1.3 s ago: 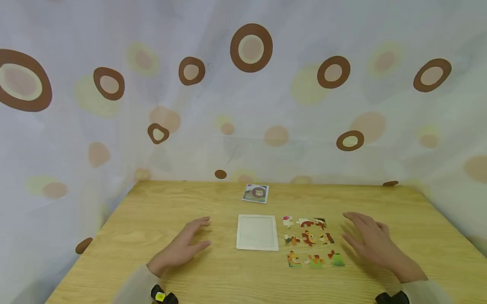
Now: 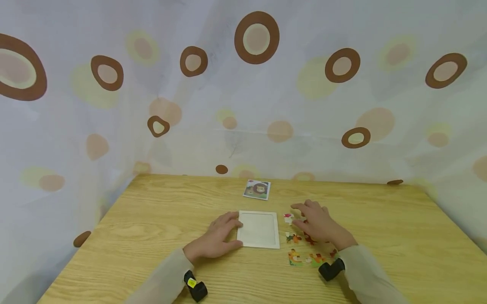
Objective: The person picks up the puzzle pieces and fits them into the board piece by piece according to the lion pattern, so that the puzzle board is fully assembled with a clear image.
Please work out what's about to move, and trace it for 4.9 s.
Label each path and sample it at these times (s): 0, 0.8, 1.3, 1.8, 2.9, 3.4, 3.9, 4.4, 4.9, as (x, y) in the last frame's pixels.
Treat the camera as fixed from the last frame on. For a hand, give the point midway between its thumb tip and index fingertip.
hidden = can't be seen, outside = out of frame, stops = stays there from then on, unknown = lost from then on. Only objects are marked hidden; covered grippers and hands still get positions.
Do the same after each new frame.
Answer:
white corner puzzle piece with pink butterfly: (288, 218) (289, 217) (284, 215) (266, 220) (246, 219) stops
right hand: (295, 212) (292, 217) (287, 211) (268, 214) (254, 215) (254, 212) (254, 210) (278, 209) (308, 215)

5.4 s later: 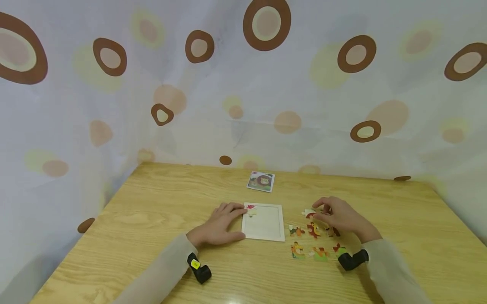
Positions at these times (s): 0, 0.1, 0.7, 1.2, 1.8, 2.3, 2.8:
white puzzle piece with brown mane top: (310, 214) (309, 213) (308, 207) (276, 206) (263, 209) stops
right hand: (315, 210) (314, 210) (310, 206) (280, 201) (267, 203) stops

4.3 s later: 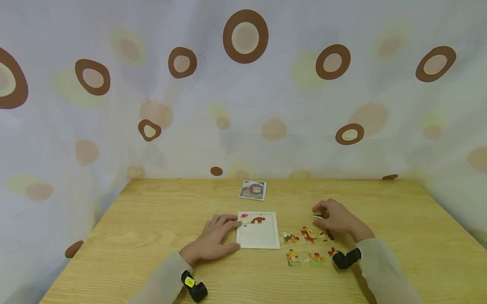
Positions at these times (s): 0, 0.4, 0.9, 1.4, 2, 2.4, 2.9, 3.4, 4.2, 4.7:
corner puzzle piece with dark green leaves: (320, 217) (320, 215) (307, 205) (282, 214) (268, 218) stops
green and orange puzzle piece with lion's back: (291, 238) (291, 238) (291, 238) (291, 238) (291, 238) (291, 238) (291, 238) (291, 238) (289, 234) (288, 227)
right hand: (314, 213) (315, 214) (303, 202) (284, 209) (271, 214) (270, 214) (271, 211) (286, 214) (290, 230) (290, 224)

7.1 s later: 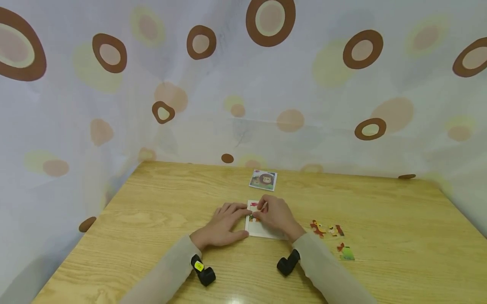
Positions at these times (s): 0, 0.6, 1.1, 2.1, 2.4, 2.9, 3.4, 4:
puzzle piece with lion's face and mane: (317, 228) (317, 228) (317, 228) (318, 228) (316, 222) (286, 213) (267, 217) (264, 219)
right hand: (261, 210) (271, 208) (296, 209) (323, 227) (322, 220) (288, 207) (272, 211) (268, 214)

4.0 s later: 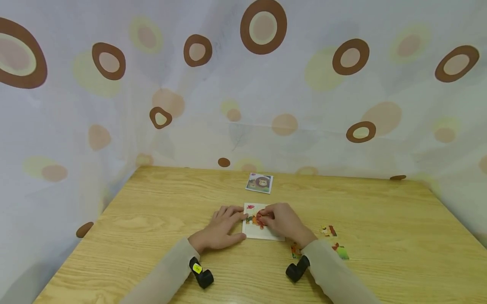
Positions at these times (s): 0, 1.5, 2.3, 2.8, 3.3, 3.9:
puzzle piece with lion's cheek and brown edge: (329, 231) hidden (329, 230) (324, 223) (298, 221) (273, 220)
right hand: (264, 216) (289, 218) (328, 229) (327, 221) (303, 216) (280, 217)

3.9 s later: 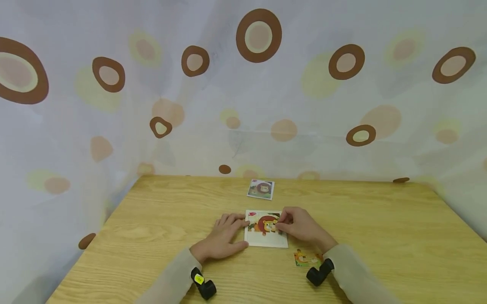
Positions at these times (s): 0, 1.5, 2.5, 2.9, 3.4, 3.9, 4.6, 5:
orange and green corner puzzle piece: (301, 258) (301, 258) (302, 255) (300, 256) (284, 240) (259, 236) (254, 236) (254, 237)
right hand: (282, 223) (293, 216) (301, 254) (299, 254) (283, 239) (260, 234) (254, 234) (254, 235)

